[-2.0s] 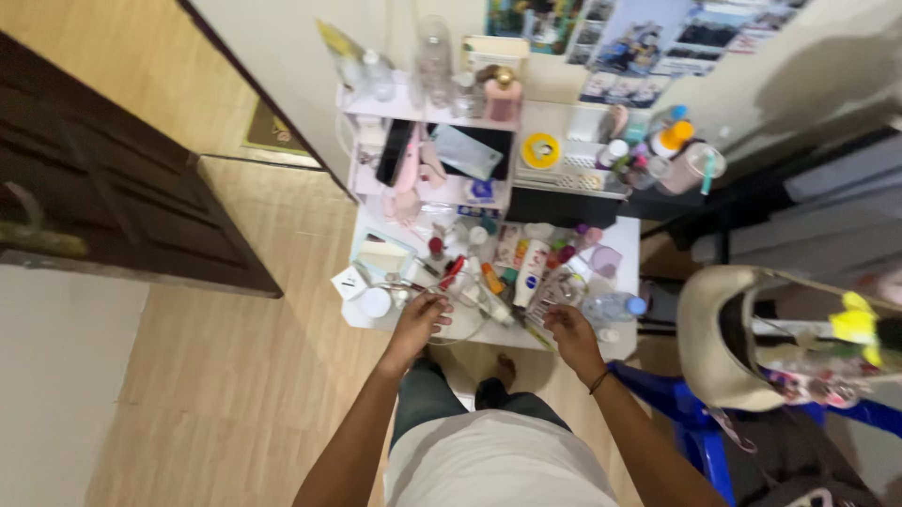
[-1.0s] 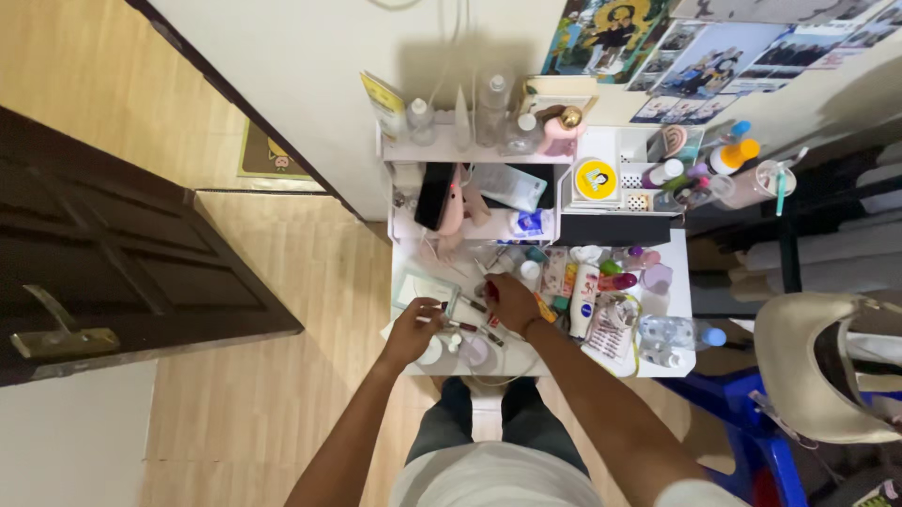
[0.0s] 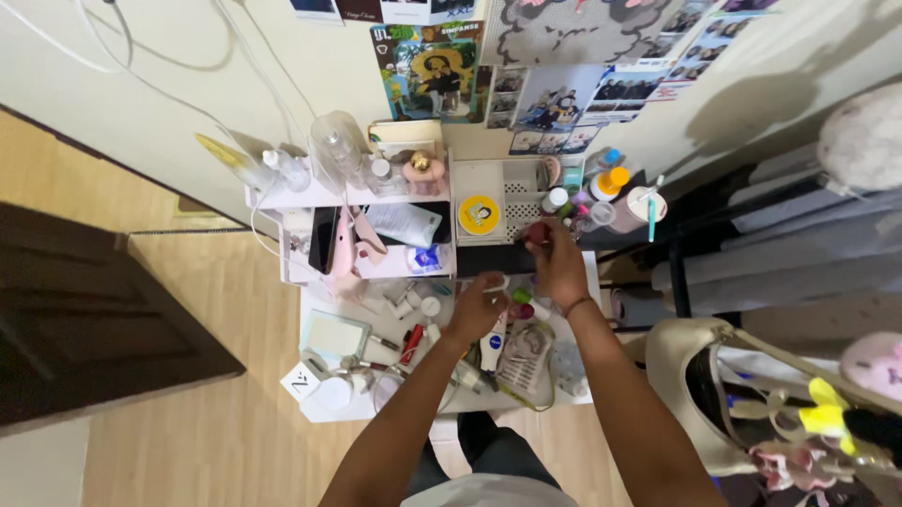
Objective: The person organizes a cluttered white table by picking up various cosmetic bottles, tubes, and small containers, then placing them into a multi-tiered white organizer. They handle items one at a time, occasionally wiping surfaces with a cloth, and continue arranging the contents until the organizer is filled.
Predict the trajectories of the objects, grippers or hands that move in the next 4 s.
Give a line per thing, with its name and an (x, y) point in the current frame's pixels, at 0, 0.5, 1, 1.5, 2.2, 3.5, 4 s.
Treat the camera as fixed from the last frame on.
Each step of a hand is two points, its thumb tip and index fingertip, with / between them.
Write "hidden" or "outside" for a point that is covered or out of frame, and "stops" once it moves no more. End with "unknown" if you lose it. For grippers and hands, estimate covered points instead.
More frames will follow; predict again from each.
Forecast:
small bottle with dark red cap: (536, 234) (522, 214) stops
magenta and orange spray bottle: (520, 310) (520, 310) (520, 310) (525, 307) (573, 254) (534, 197) (534, 197)
left hand: (505, 297)/(498, 278) (491, 317)/(489, 309) (489, 323)/(487, 316) (475, 351)/(474, 343) (548, 293)/(549, 281) (418, 282)/(418, 274) (366, 360)/(370, 351)
right hand: (530, 246)/(543, 222) (519, 225)/(525, 201) (533, 260)/(543, 243) (519, 313)/(520, 295) (577, 266)/(586, 239) (519, 244)/(532, 230) (442, 336)/(441, 316)

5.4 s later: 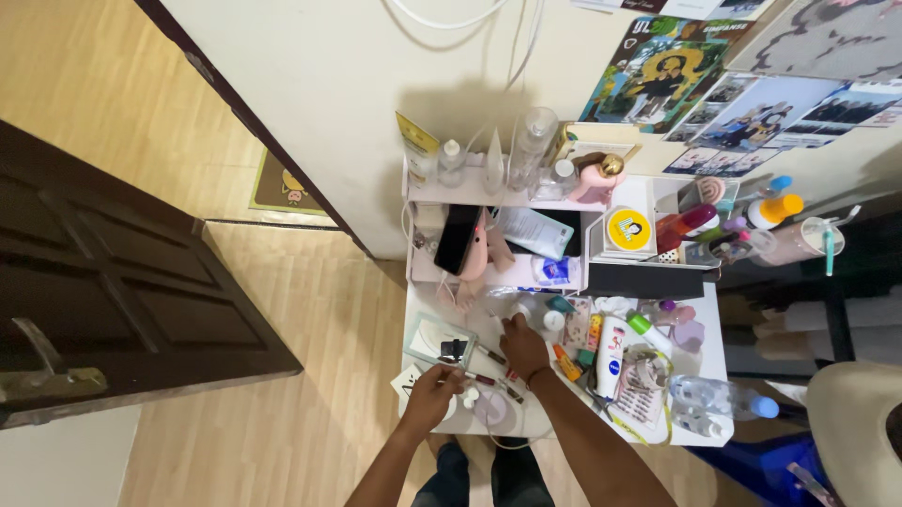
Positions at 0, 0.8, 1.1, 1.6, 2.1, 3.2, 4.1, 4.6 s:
clear bottle with wide white cap: (519, 311) (571, 334) (595, 341) (583, 324) (617, 298) (574, 233) (586, 222) (592, 219)
pale blue tube: (536, 231) (536, 231) (536, 231) (536, 231) (536, 231) (536, 231) (536, 231) (563, 237)
left hand: (456, 374)/(459, 374) (553, 376)/(547, 352) (566, 390)/(564, 367) (563, 351)/(553, 326) (587, 307)/(575, 294) (561, 255)/(565, 244) (579, 229)/(574, 218) (563, 237)/(566, 218)
right hand: (503, 339)/(505, 327) (558, 401)/(565, 378) (591, 386)/(612, 353) (583, 351)/(592, 323) (612, 315)/(622, 287) (572, 248)/(586, 237) (584, 247)/(592, 222) (578, 252)/(591, 231)

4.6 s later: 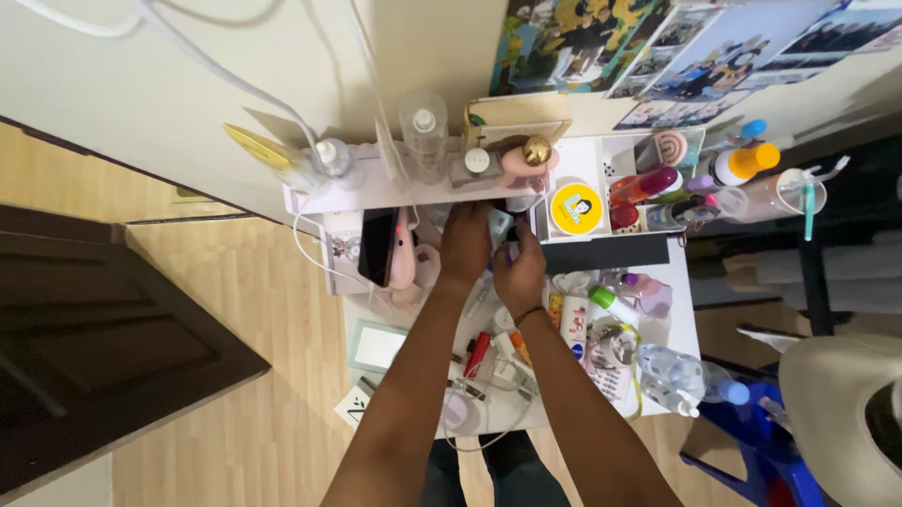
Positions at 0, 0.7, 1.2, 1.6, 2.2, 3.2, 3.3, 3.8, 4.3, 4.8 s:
white charger with cable: (505, 373) (505, 373) (505, 373) (505, 373) (505, 373) (520, 384) (521, 392) (378, 375) (471, 468) (509, 472)
pale blue tube: (493, 221) (482, 212) (458, 216) stops
left hand: (488, 227)/(490, 205) (477, 233)/(474, 205) (465, 278)/(474, 255) (430, 379)/(431, 369) (426, 412)/(425, 404) (528, 432)/(513, 390) (526, 447)/(516, 403) (380, 432)/(383, 378) outside/(482, 449) outside/(513, 481)
right hand: (505, 246)/(516, 219) (486, 256)/(482, 223) (541, 300)/(539, 274) (564, 362)/(563, 347) (509, 388)/(513, 368) (541, 433)/(527, 402) (547, 462)/(530, 411) outside/(500, 498) outside (569, 467)/(572, 446)

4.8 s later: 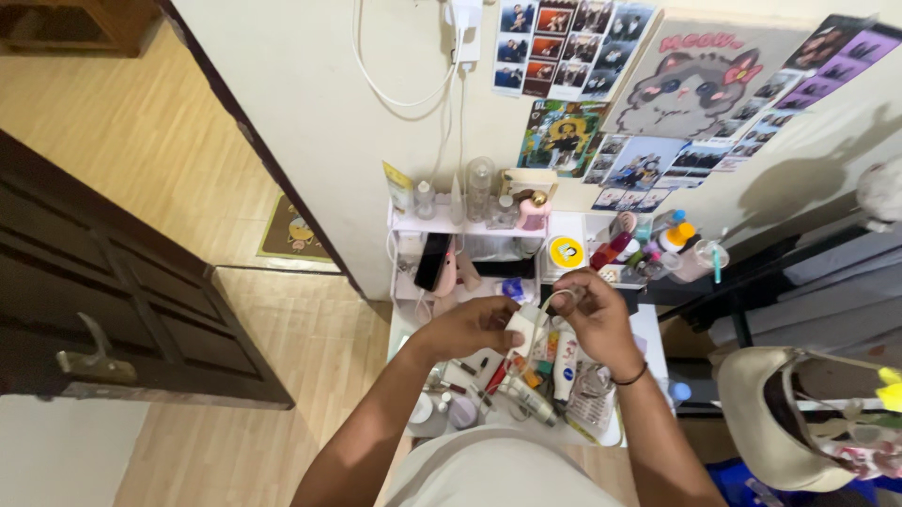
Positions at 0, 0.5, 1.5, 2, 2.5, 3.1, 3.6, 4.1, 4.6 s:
white charger with cable: (523, 331) (497, 280) (484, 253) (500, 266) (532, 314) (481, 258) (513, 318) (483, 271) (522, 338)
left hand: (519, 337)/(525, 319) (502, 293)/(496, 276) (500, 268)/(492, 249) (510, 278)/(492, 264) (525, 327)/(527, 294) (491, 270)/(474, 251) (506, 338)/(508, 307) (485, 286)/(471, 265) (513, 349)/(522, 321)
right hand: (554, 301)/(555, 287) (571, 326)/(569, 312) (511, 331)/(502, 326) (526, 336)/(516, 332) (555, 270)/(547, 261) (528, 357)/(521, 335) (525, 290)/(517, 287) (515, 350)/(505, 331) (530, 301)/(533, 295)

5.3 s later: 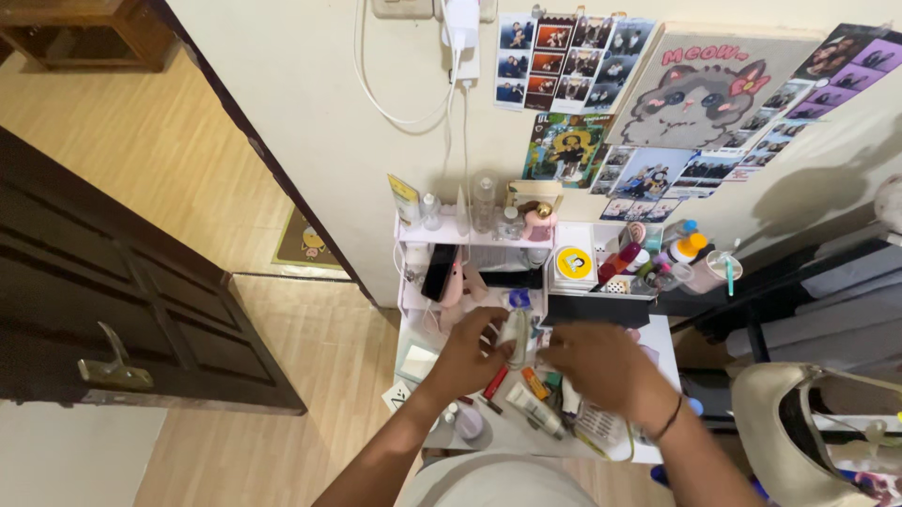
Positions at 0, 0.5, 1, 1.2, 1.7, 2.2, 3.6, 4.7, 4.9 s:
white charger with cable: (516, 337) (492, 360) (469, 327) (487, 286) (484, 269) hidden hidden hidden hidden
small white box with black logo: (397, 397) (397, 397) (397, 397) (397, 397) (397, 397) hidden (507, 338) (579, 222) (580, 221)
left hand: (513, 347)/(507, 316) (482, 353)/(496, 344) (449, 317)/(467, 320) (447, 303)/(456, 302) (432, 358)/(442, 356) (410, 331)/(416, 331) (502, 347)/(504, 302) (591, 246)/(580, 227) (593, 243)/(585, 221)
right hand: (555, 365)/(543, 358) (513, 333)/(503, 331) (498, 328)/(490, 326) (510, 298)/(505, 298) (494, 268)/(490, 271) (483, 275)/(497, 266) (515, 335)/(519, 327) (591, 213)/(601, 223) (590, 217)/(600, 220)

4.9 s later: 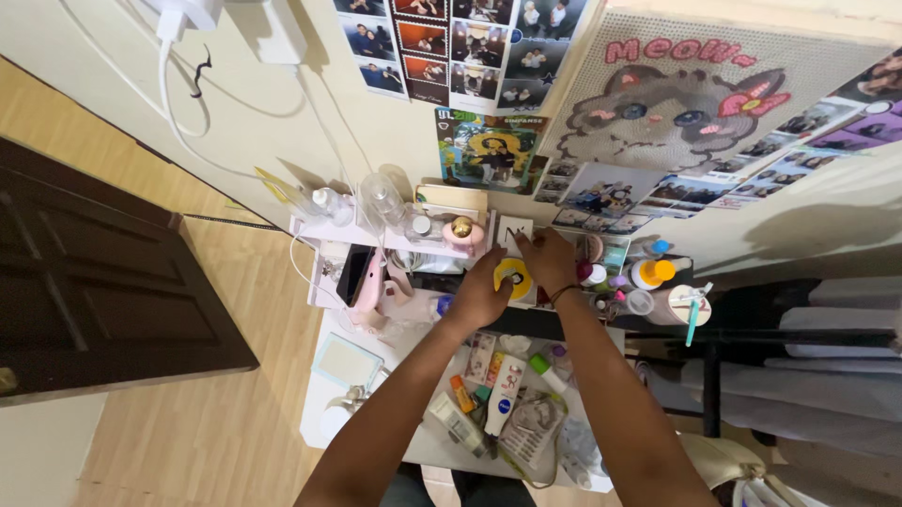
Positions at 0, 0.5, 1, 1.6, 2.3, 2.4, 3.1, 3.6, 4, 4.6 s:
round jar with white lid: hidden hidden hidden hidden (325, 433) (320, 431) (386, 420) (452, 395) (495, 300) (509, 285)
round jar with lilac lid: (384, 429) (384, 429) (384, 429) (384, 429) (391, 437) (400, 436) (425, 406) (498, 370) (543, 366) (528, 391)
left hand: (508, 278)/(503, 249) (518, 279)/(513, 250) (425, 337)/(430, 323) (312, 428)/(314, 416) (325, 453)/(317, 414) (322, 453)/(310, 414) (397, 448)/(394, 394) (458, 422)/(448, 373) (509, 318)/(482, 282) (522, 309)/(492, 281)
right hand: (518, 238)/(534, 238) (523, 246)/(532, 237) (529, 320)/(532, 309) (381, 450)/(392, 422) (367, 457)/(392, 423) (372, 458)/(400, 426) (392, 443)/(421, 397) (499, 385)/(508, 367) (549, 379)/(551, 366) (538, 399)/(541, 388)

